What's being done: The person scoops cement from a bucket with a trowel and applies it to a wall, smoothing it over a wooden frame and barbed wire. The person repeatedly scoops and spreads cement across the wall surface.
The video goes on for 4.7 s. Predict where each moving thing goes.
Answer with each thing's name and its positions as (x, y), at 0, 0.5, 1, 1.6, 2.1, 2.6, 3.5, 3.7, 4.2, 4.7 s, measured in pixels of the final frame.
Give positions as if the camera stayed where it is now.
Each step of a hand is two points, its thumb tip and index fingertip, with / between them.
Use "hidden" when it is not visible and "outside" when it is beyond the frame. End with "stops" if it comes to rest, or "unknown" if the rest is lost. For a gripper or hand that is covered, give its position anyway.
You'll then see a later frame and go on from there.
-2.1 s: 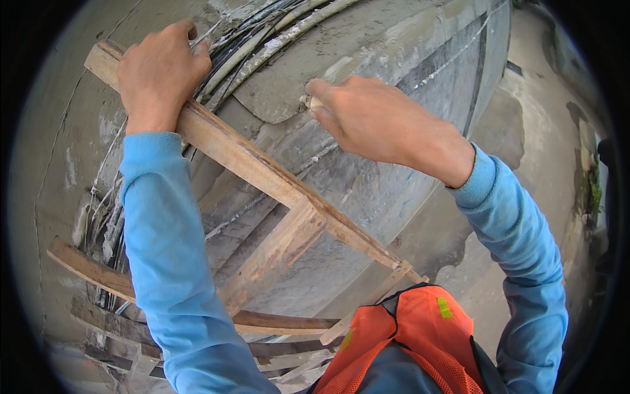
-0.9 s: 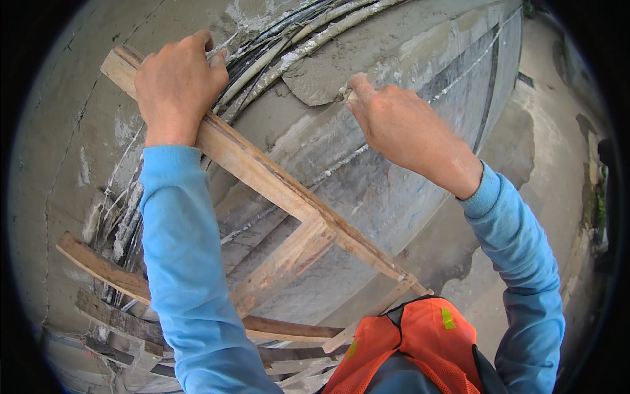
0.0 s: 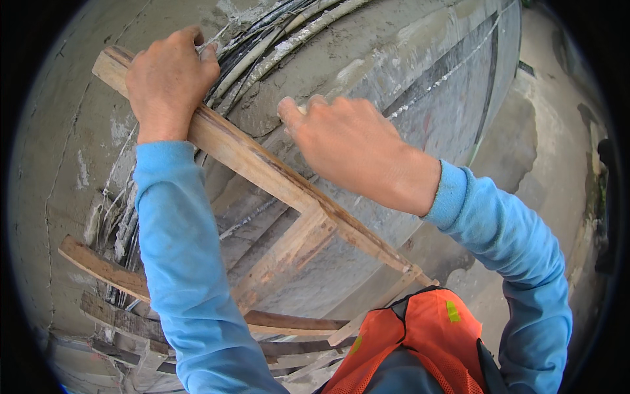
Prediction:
cement-covered pointed trowel: (261, 115) (299, 70) (262, 111) (274, 93) (309, 66) (294, 74) (326, 45) (289, 81) (307, 103) (316, 105)
right hand: (314, 130)/(302, 110) (336, 84)/(337, 71) (312, 129)/(305, 112) (311, 113)/(314, 99) (356, 87)/(355, 79) (326, 88)/(339, 80) (350, 58)/(361, 54) (327, 99)/(335, 89) (358, 133)/(362, 112) (372, 133)/(371, 111)

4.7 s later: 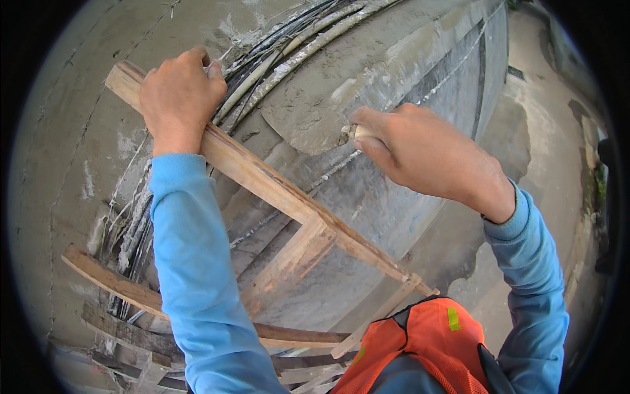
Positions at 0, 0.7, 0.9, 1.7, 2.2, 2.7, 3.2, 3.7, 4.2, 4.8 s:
cement-covered pointed trowel: (313, 123) (361, 79) (373, 65) (354, 78) (365, 54) (338, 38) (414, 127) (427, 183) (416, 173) (374, 32)
left hand: (213, 67)/(202, 65) (213, 67)/(200, 66) (213, 68)/(201, 68) (211, 68)/(199, 66) (212, 68)/(200, 68) (212, 77)/(202, 68) (247, 76)/(244, 30) (241, 77)/(252, 29) (245, 75)/(250, 27) (244, 72)/(250, 29)
right hand: (364, 146)/(363, 127) (404, 99)/(402, 84) (411, 89)/(411, 74) (389, 105)/(392, 90) (402, 51)/(405, 44) (392, 19)/(425, 26) (456, 163)/(455, 164) (453, 217)/(451, 219) (446, 205)/(443, 205) (415, 26)/(418, 19)

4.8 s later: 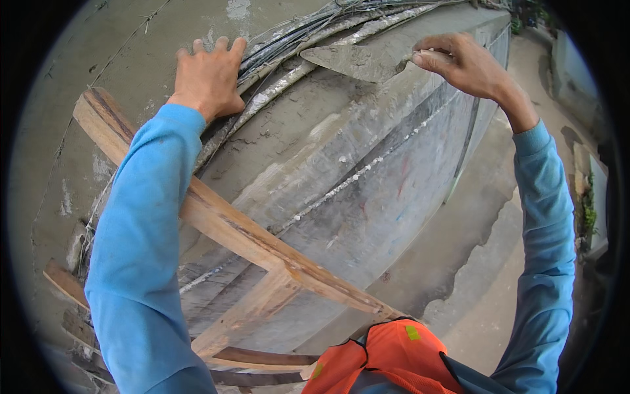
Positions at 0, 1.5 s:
cement-covered pointed trowel: (367, 61) (349, 51)
right hand: (414, 58)/(418, 49) (397, 33)/(406, 29)

